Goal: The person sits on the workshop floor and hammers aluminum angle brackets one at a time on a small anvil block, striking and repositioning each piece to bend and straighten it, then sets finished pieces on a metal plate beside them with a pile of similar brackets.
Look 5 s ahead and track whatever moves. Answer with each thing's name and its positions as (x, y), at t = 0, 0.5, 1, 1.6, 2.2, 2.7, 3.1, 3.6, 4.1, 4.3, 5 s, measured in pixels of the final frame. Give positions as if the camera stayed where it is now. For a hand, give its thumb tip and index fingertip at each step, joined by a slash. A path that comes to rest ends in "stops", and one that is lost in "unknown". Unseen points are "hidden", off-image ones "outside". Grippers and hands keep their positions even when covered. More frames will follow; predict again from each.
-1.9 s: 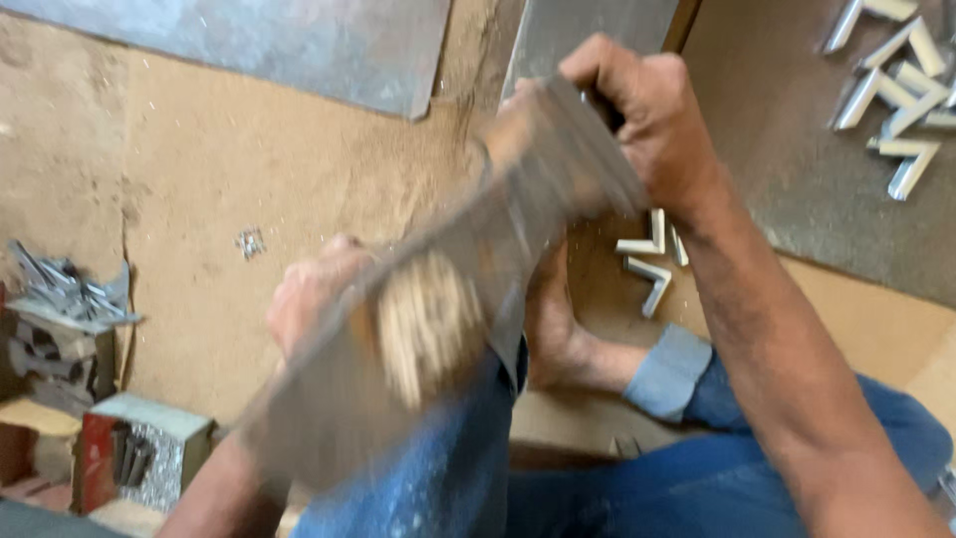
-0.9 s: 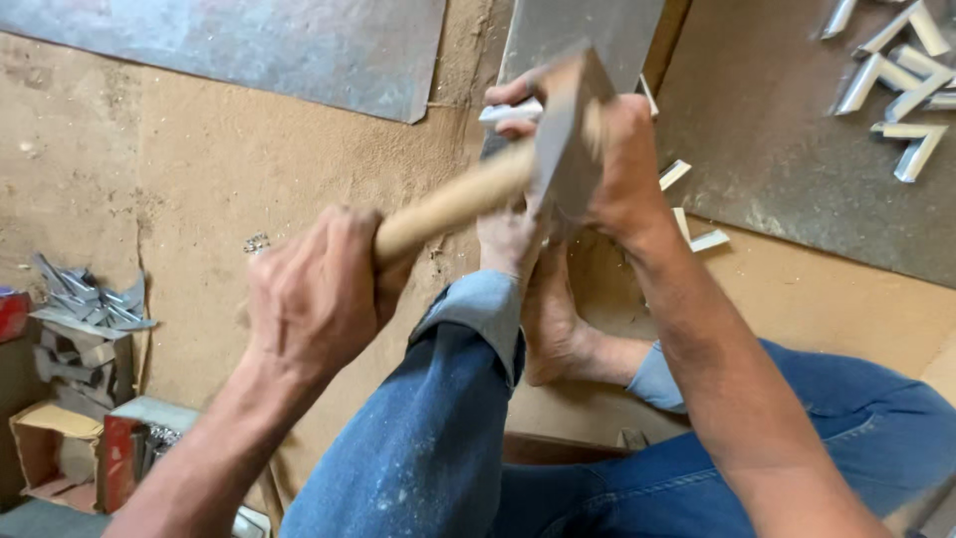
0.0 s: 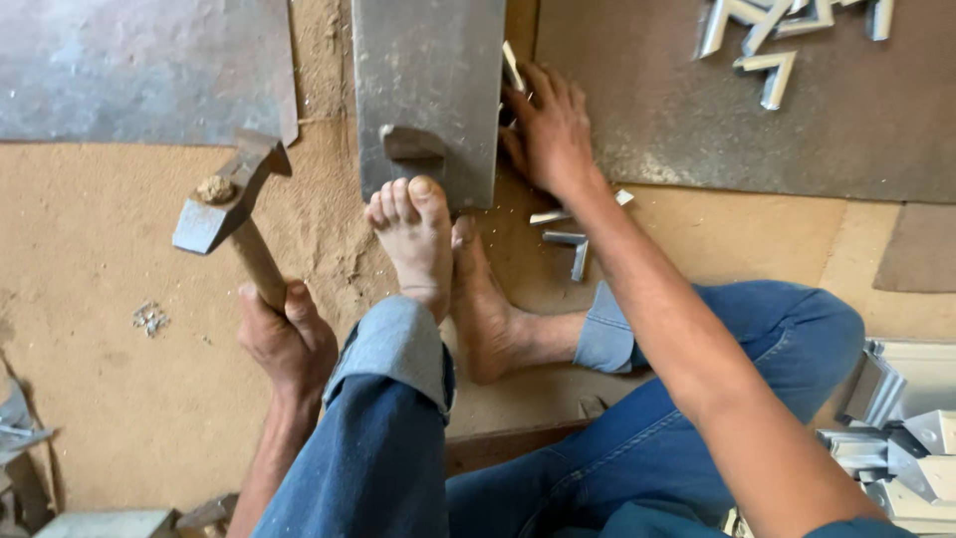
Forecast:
wooden-handled hammer: (239, 227) (243, 250) (286, 240) (300, 307) (397, 229) (271, 263) (322, 339) (399, 296) (354, 179) (383, 194) (188, 226)
handful of aluminum angle brackets: (512, 72) (595, 230) (607, 228) stops
aluminum angle bracket: hidden hidden hidden (366, 120) (371, 125) hidden (295, 137) (341, 140) (308, 161) (343, 119) hidden
left hand: (293, 284)/(290, 291) (291, 304)/(283, 317) (315, 299)/(309, 305) (294, 355)/(310, 341) (328, 256)/(311, 253) (310, 304)/(301, 301) (311, 339)/(305, 332) (328, 314)/(300, 300) (313, 265)/(274, 264) (342, 255)/(321, 252) (273, 287)/(281, 295)
right hand: (507, 130)/(512, 88) (585, 229)/(593, 228) outside (396, 188)/(375, 123) (385, 133)/(386, 86) (408, 107)/(436, 38) (380, 135)/(401, 87) (397, 172)/(373, 113) (387, 182)/(372, 126) (356, 150)/(344, 105) unknown

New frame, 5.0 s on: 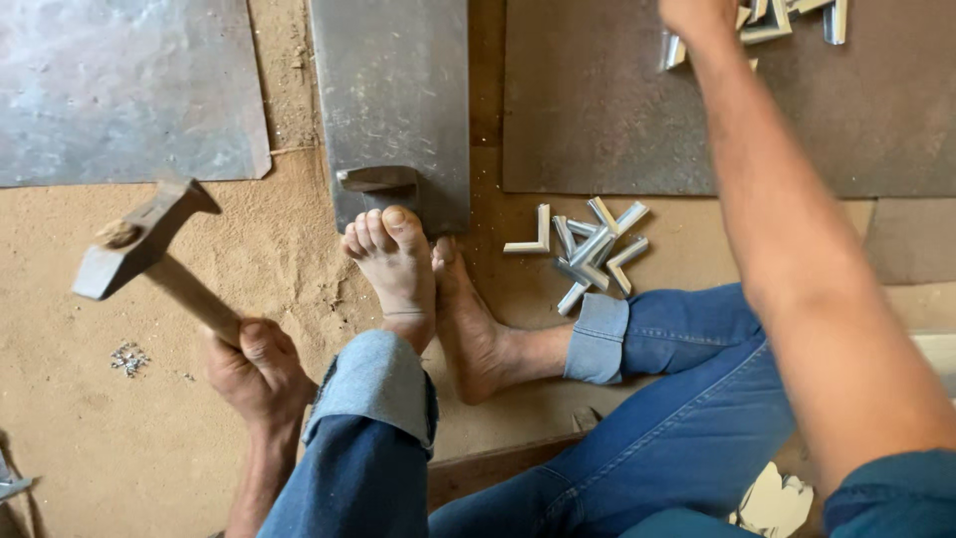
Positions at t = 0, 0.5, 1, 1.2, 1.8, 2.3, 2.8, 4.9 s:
wooden-handled hammer: (161, 266) (216, 245) (380, 273) (382, 294) (270, 282) (239, 297) (310, 206) hidden
aluminum angle bracket: hidden (516, 40) (356, 159) (356, 152) (337, 170) (346, 157) hidden hidden
aluminum angle bracket: (674, 49) (674, 49) (674, 49) (674, 49) (674, 49) (674, 49) (674, 49) (446, 114)
left hand: (253, 322)/(263, 328) (277, 322)/(275, 330) (309, 333)/(267, 328) (304, 350)/(264, 342) (306, 327)/(293, 321) (282, 347)/(272, 342) (290, 336)/(250, 328) unknown

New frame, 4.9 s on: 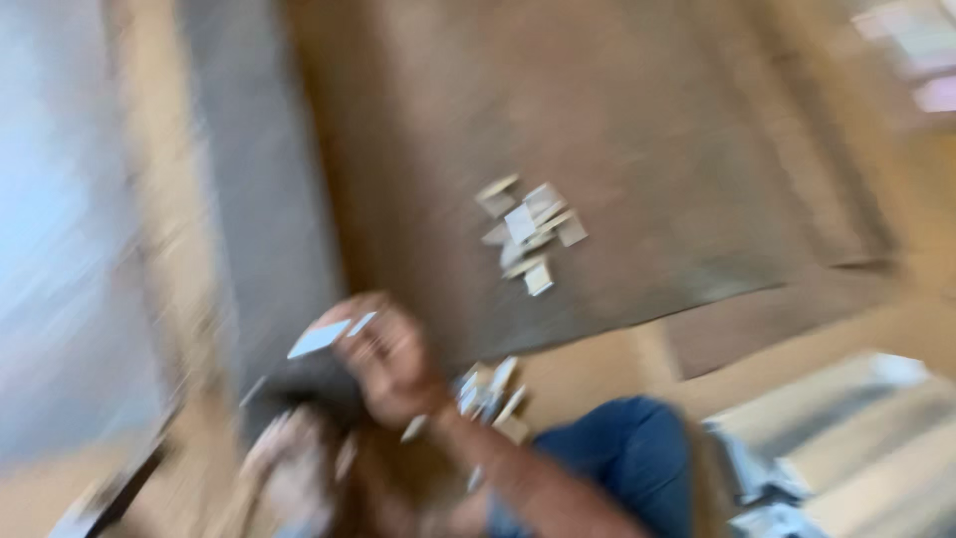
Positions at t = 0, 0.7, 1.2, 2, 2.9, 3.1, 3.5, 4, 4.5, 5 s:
wooden-handled hammer: hidden (202, 503) (276, 529) (257, 509) (289, 473) outside (106, 533) (94, 518) (110, 528) outside
aluminum angle bracket: (326, 335) (315, 333) (280, 344) (231, 394) (263, 374) (267, 376) (261, 377) (322, 282) (268, 373) (265, 374)
right hand: (349, 337)/(337, 320) (269, 381)/(263, 351) (281, 421)/(252, 367) (272, 443)/(246, 380) (253, 397)/(250, 373) (247, 404)/(237, 372) (246, 371)/(254, 337) (327, 302)/(315, 279) (254, 402)/(251, 368) (254, 397)/(232, 364)

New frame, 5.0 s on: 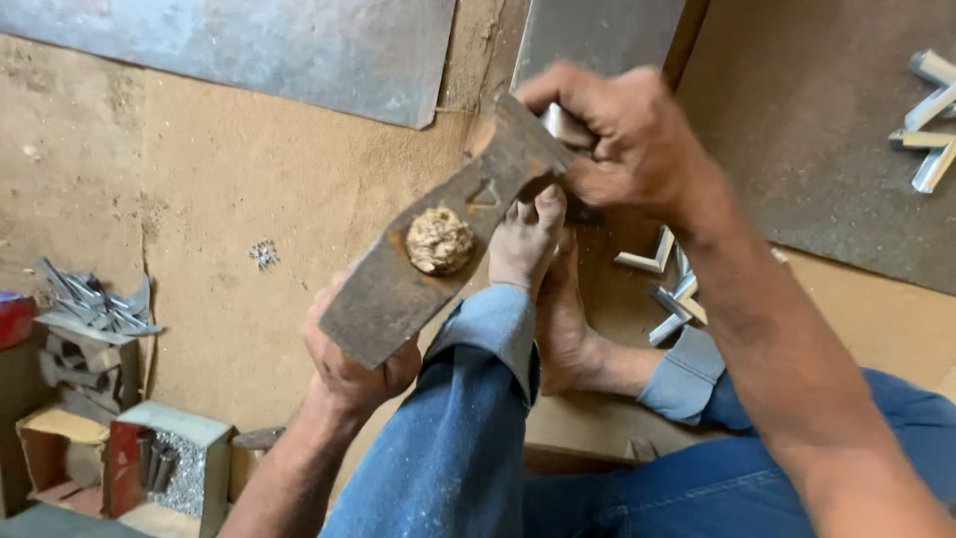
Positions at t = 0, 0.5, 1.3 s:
wooden-handled hammer: (426, 257) (477, 190) (337, 260)
aluminum angle bracket: (565, 126) (594, 119) (638, 110)
left hand: (411, 310)/(406, 290) (428, 262)/(387, 253) (446, 245)/(427, 242)
right hand: (553, 150)/(544, 95) (529, 160)/(525, 129) (590, 139)/(609, 92)

